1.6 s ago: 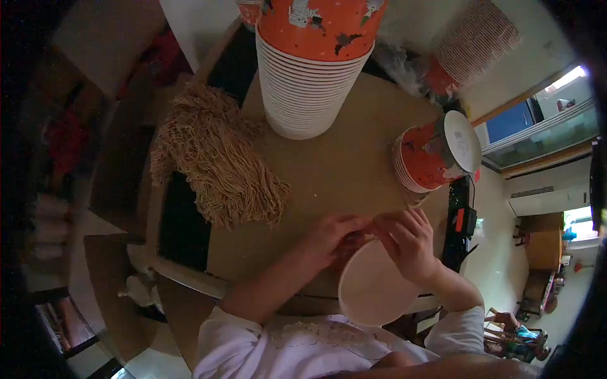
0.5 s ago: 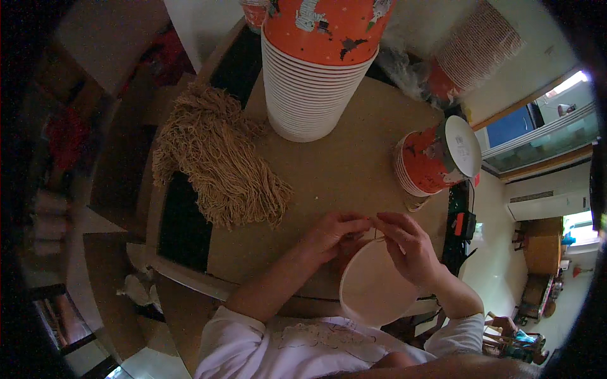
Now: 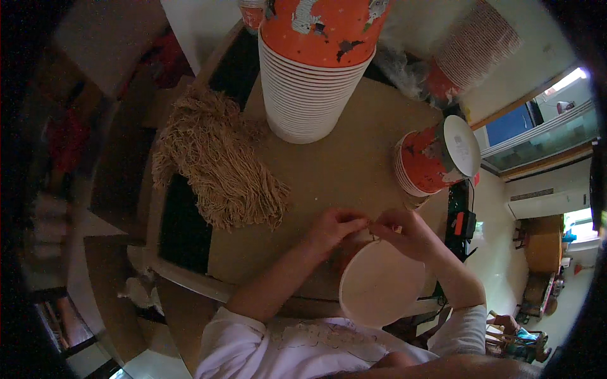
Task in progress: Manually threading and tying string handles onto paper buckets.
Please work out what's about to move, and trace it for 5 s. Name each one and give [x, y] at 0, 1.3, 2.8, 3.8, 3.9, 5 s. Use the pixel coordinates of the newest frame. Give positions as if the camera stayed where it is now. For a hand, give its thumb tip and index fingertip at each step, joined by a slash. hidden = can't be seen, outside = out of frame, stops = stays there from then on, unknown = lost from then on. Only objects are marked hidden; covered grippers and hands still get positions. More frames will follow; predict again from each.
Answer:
left hand: [363, 222]/[367, 221] [364, 228]/[365, 226] [363, 220]/[364, 223] [367, 214]/[364, 210] [366, 213]/[364, 209] [370, 219]/[366, 219]
right hand: [381, 231]/[379, 230] [378, 230]/[380, 231] [379, 230]/[379, 229] [384, 219]/[379, 218] [383, 216]/[379, 216] [379, 230]/[382, 226]

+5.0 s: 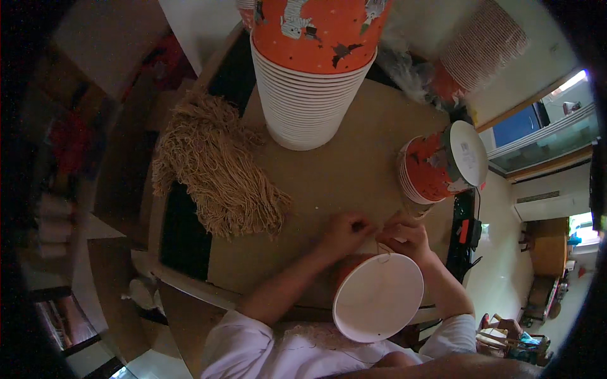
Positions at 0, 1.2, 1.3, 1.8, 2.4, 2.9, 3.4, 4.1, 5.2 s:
left hand: [372, 228]/[367, 228] [372, 224]/[369, 222] [372, 224]/[369, 221] [372, 224]/[370, 221] [375, 222]/[371, 221] [368, 216]/[366, 215] [369, 215]/[366, 215] [360, 214]/[356, 215] [373, 247]/[374, 241]
right hand: [380, 240]/[383, 238] [382, 232]/[383, 225] [381, 232]/[383, 225] [380, 236]/[379, 228] [387, 233]/[388, 226] [382, 222]/[376, 227] [381, 236]/[382, 242] [384, 247]/[386, 252] [381, 254]/[379, 247]

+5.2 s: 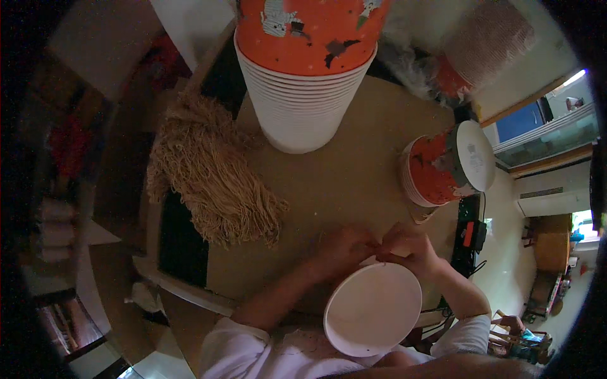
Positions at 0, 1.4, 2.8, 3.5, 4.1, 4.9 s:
orange paper bucket with white interior: [373, 307] [362, 312] [372, 256] [370, 312] stops
piece of tan string: [379, 258] [379, 256] [457, 330] [372, 300] [362, 291] [380, 287]
left hand: [375, 253]/[376, 247] [371, 244]/[367, 243] [343, 229]/[351, 216] [349, 283]/[356, 271] [351, 291]/[353, 282] [371, 288]/[374, 274]
right hand: [383, 261]/[382, 254] [389, 276]/[387, 271] [545, 327]/[558, 300] [409, 328]/[426, 302] [381, 296]/[376, 291] [395, 289]/[391, 281]

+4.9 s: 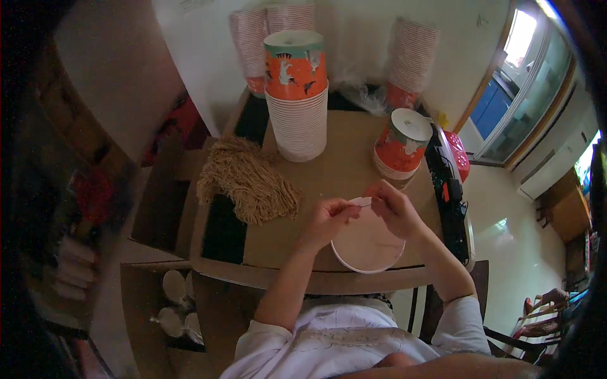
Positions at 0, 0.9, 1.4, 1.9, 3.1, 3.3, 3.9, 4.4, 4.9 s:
orange paper bucket with white interior: [368, 239] [367, 238] [367, 237] [371, 238] [379, 238] [379, 238] [379, 237] [381, 232] [382, 233]
piece of tan string: [363, 207] [378, 250] [376, 248] [381, 248] [351, 205] [352, 205] [358, 198] stops
left hand: [357, 209]/[358, 204] [332, 213]/[340, 204] [333, 214]/[340, 206] [338, 211]/[340, 208] [345, 200]/[351, 200] [349, 202]/[353, 200] [357, 203]/[357, 203] [355, 197]/[353, 196] [359, 199]/[354, 198]
right hand: [372, 203]/[366, 195] [351, 221]/[353, 220] [349, 216]/[353, 217] [350, 215]/[353, 214] [348, 201]/[354, 200] [356, 196]/[357, 198] [362, 197]/[358, 190] [364, 187]/[362, 186] [363, 187]/[365, 190]

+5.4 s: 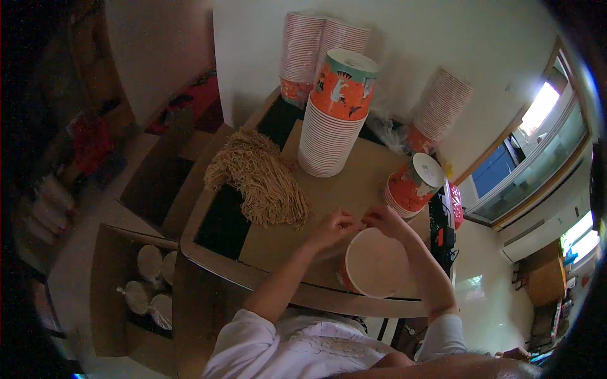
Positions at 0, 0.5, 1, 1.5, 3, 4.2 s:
piece of tan string: [362, 226] hidden hidden hidden [360, 230] [365, 240]

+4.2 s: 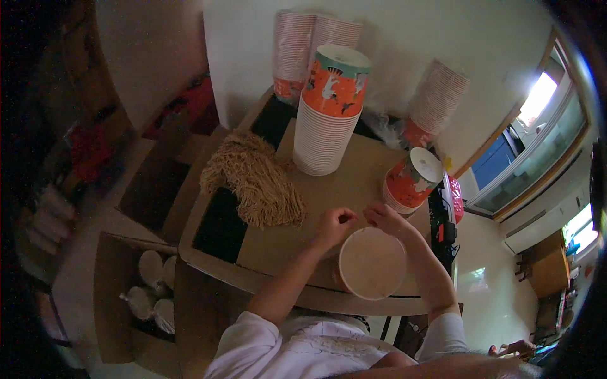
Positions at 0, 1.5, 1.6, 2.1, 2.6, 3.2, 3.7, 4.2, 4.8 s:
piece of tan string: [363, 239] [361, 265] [361, 266] [365, 247] [368, 262] [365, 243] [366, 246] [367, 250] [371, 256]
right hand: [365, 215]/[367, 221] [366, 220]/[365, 221] [366, 218]/[366, 222] [370, 217]/[370, 216] [366, 220]/[368, 218] [374, 224]/[366, 220] [363, 219]/[360, 219] stops

